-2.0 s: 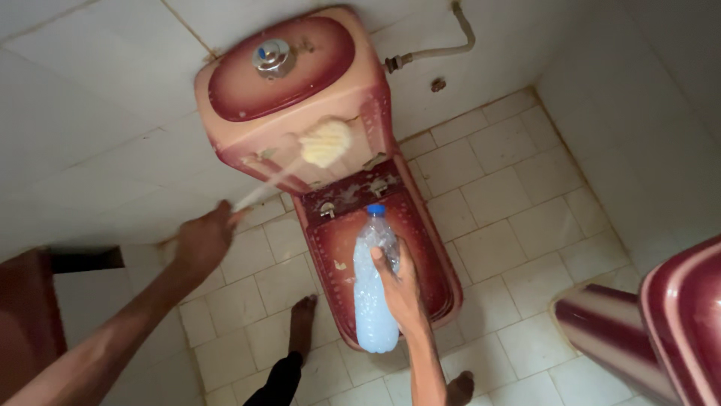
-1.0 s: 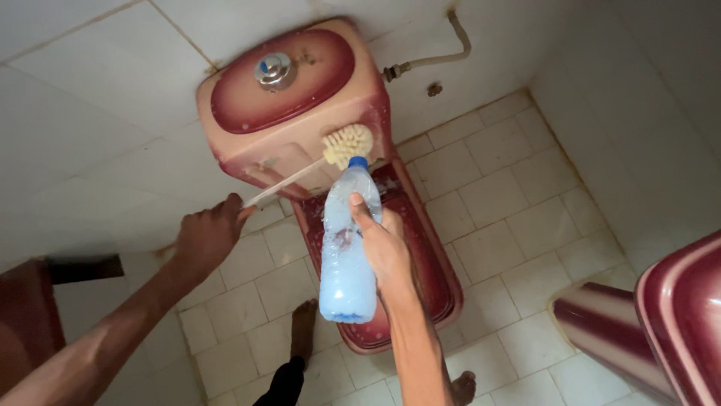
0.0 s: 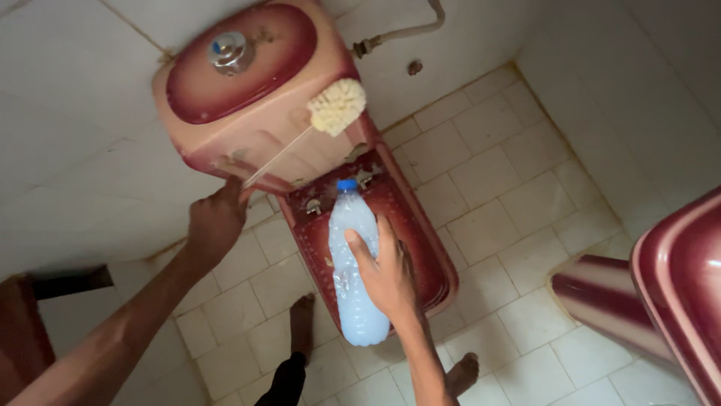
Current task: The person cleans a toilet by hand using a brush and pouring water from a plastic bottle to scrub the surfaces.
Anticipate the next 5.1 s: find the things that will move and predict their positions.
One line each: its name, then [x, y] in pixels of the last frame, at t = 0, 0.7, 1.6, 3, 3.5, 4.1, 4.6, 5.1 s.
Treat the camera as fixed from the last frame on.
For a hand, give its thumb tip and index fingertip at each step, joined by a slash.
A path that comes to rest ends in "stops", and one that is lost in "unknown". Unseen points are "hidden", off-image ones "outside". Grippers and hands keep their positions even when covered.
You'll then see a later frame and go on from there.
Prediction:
white toilet brush: [302, 138] [308, 111] [325, 173] [332, 192] [345, 169] [352, 168] [280, 221] [281, 210]
plastic bottle with blue cap: [357, 265] [363, 261] [367, 277] [382, 294] [375, 293] [369, 285] [398, 303] [380, 304]
left hand: [254, 195]/[242, 189] [266, 179]/[263, 178] [285, 206]/[273, 201] [301, 224]/[291, 225] [309, 215]/[295, 203] [315, 210]/[305, 201] [251, 248]/[236, 256] [252, 237]/[234, 243]
right hand: [349, 234]/[367, 218] [359, 229]/[391, 211] [367, 243]/[373, 244] [380, 259]/[376, 259] [369, 253]/[370, 248] [367, 253]/[371, 250] [394, 287]/[399, 268] [376, 284]/[378, 270]

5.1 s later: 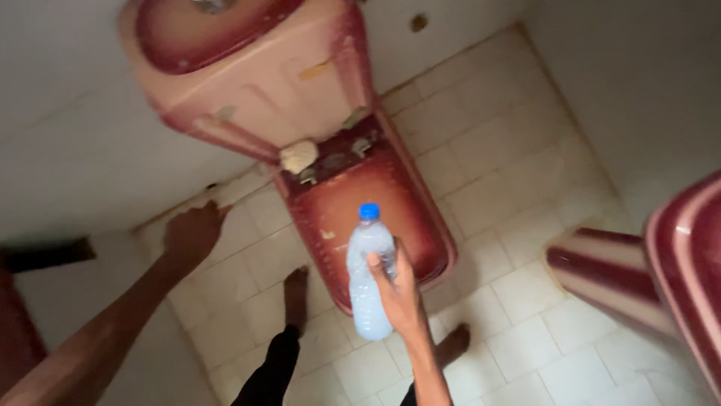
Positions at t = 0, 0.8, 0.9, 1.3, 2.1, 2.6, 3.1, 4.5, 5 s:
white toilet brush: [267, 177] [309, 144] [293, 144] [321, 133] [296, 152] [271, 143] [251, 140] [287, 168] [321, 165]
plastic bottle with blue cap: [372, 274] [373, 275] [379, 274] [361, 265] [337, 269] [327, 279] [318, 266] [312, 276] [322, 288]
left hand: [235, 205]/[216, 211] [261, 179]/[247, 178] [242, 184]/[227, 186] [261, 174]/[249, 165] [246, 187]/[229, 180] [222, 199]/[206, 202] [197, 203]/[179, 201] [259, 192]/[241, 195] [287, 198]/[283, 201]
right hand: [369, 253]/[371, 239] [373, 255]/[374, 241] [382, 253]/[379, 241] [363, 244]/[362, 234] [336, 246]/[338, 234] [324, 254]/[328, 238] [314, 244]/[321, 230] [305, 252]/[315, 238] [318, 264]/[325, 250]

